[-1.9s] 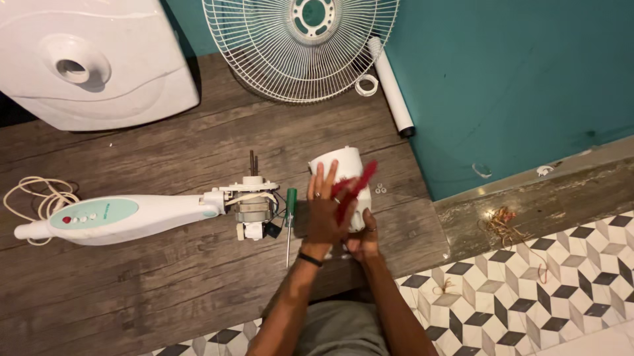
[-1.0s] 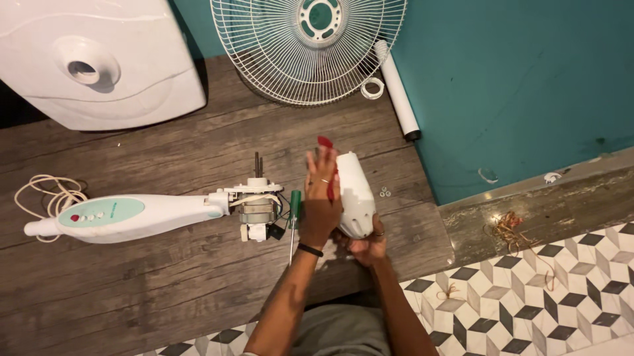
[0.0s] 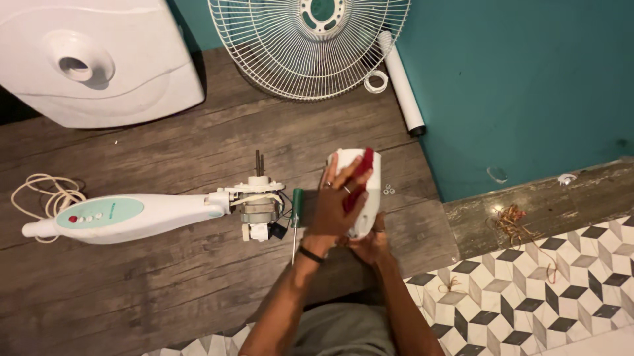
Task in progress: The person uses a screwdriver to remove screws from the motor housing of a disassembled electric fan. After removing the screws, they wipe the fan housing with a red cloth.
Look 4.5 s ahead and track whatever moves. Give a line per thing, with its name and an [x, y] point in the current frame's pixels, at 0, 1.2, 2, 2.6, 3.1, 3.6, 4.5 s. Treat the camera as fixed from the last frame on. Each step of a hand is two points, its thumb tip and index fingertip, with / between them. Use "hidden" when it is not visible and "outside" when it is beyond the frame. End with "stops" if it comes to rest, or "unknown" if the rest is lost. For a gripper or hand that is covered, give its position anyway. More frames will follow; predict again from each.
white plastic motor housing cover: [357, 191] [349, 199] [341, 196] [346, 188] [346, 183] [349, 182] [335, 182]
red cloth: [359, 180] [310, 182] [331, 209] [352, 194] [356, 190] [365, 222] [357, 210]
left hand: [367, 194]/[371, 171] [310, 188]/[315, 182] [343, 215]/[347, 206] [376, 217]/[397, 201] [379, 202]/[362, 216] [367, 175]/[380, 180] [348, 217]/[351, 207]
right hand: [380, 215]/[351, 203] [342, 230]/[379, 173] [334, 218]/[361, 172] [358, 201]/[365, 164] [350, 202]/[370, 168] [346, 208]/[377, 163] [354, 199]/[345, 161]

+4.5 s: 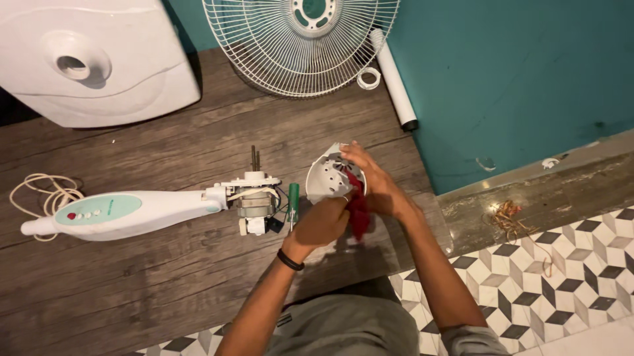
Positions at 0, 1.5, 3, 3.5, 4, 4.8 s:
white plastic motor housing cover: [336, 178] [325, 175] [331, 171] [338, 166] stops
red cloth: [358, 206] [353, 197] [332, 173] [357, 172] [351, 161] [351, 162]
left hand: [349, 212]/[352, 203] [350, 189]/[353, 196] [351, 188]/[341, 180] [356, 184]/[363, 170] [356, 172]/[348, 153] [348, 169]/[349, 163]
right hand: [355, 195]/[345, 157] [364, 196]/[336, 161] [346, 201]/[338, 154] [352, 184]/[343, 135] [353, 196]/[341, 134] [351, 193]/[345, 128]

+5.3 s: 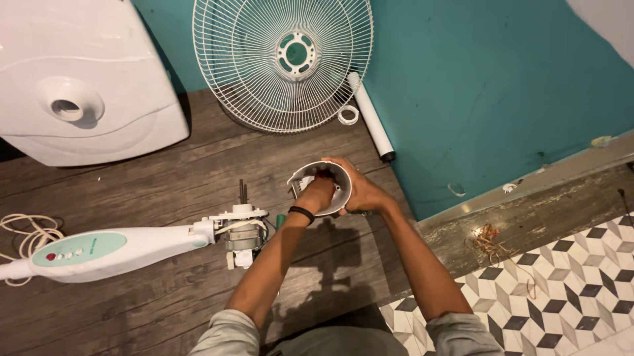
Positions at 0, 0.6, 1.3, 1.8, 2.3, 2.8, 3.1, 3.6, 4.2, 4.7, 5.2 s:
white plastic motor housing cover: [321, 188] [323, 186] [319, 185] [319, 186] [321, 192] [320, 194] [326, 193] [330, 187] [342, 184] [336, 201] [320, 238]
red cloth: [326, 177] [338, 187] [324, 185] [338, 195] [329, 194] [325, 195] [320, 208] [318, 235] [322, 238] [311, 246] [311, 246]
left hand: [329, 196]/[334, 189] [334, 194]/[341, 185] [338, 189]/[337, 193] [343, 205]/[345, 199] [337, 211]/[331, 205] [330, 211]/[328, 209] [325, 220]/[328, 216] [303, 243]/[317, 244] [334, 267]/[333, 241] [302, 242]/[290, 225] [304, 249]/[289, 227]
right hand: [335, 221]/[325, 159] [337, 217]/[329, 156] [336, 214]/[327, 157] [331, 208]/[328, 158] [334, 221]/[325, 164] [336, 222]/[325, 166] [336, 218]/[332, 164] [333, 219]/[346, 163] [341, 211]/[349, 192] [364, 216]/[350, 201] [349, 214]/[325, 214]

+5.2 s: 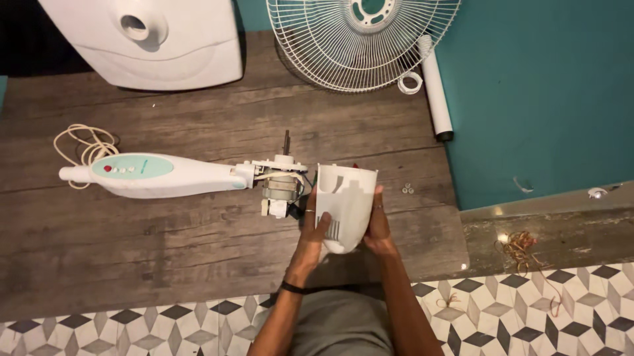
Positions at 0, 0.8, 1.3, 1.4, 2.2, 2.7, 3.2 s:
white plastic motor housing cover: [345, 206] [335, 219] [317, 237] [318, 237] [283, 273] [280, 263] [277, 230]
left hand: [329, 213]/[316, 188] [314, 228]/[293, 201] [296, 233]/[304, 231] [280, 232]/[296, 234] [268, 270]/[265, 251] [262, 253]/[262, 246] [257, 217]/[259, 218]
right hand: [379, 189]/[354, 184] [356, 217]/[344, 203] [336, 240]/[338, 202] [332, 240]/[341, 199] [283, 178]/[279, 167] [287, 151]/[287, 150] [285, 149]/[290, 153]

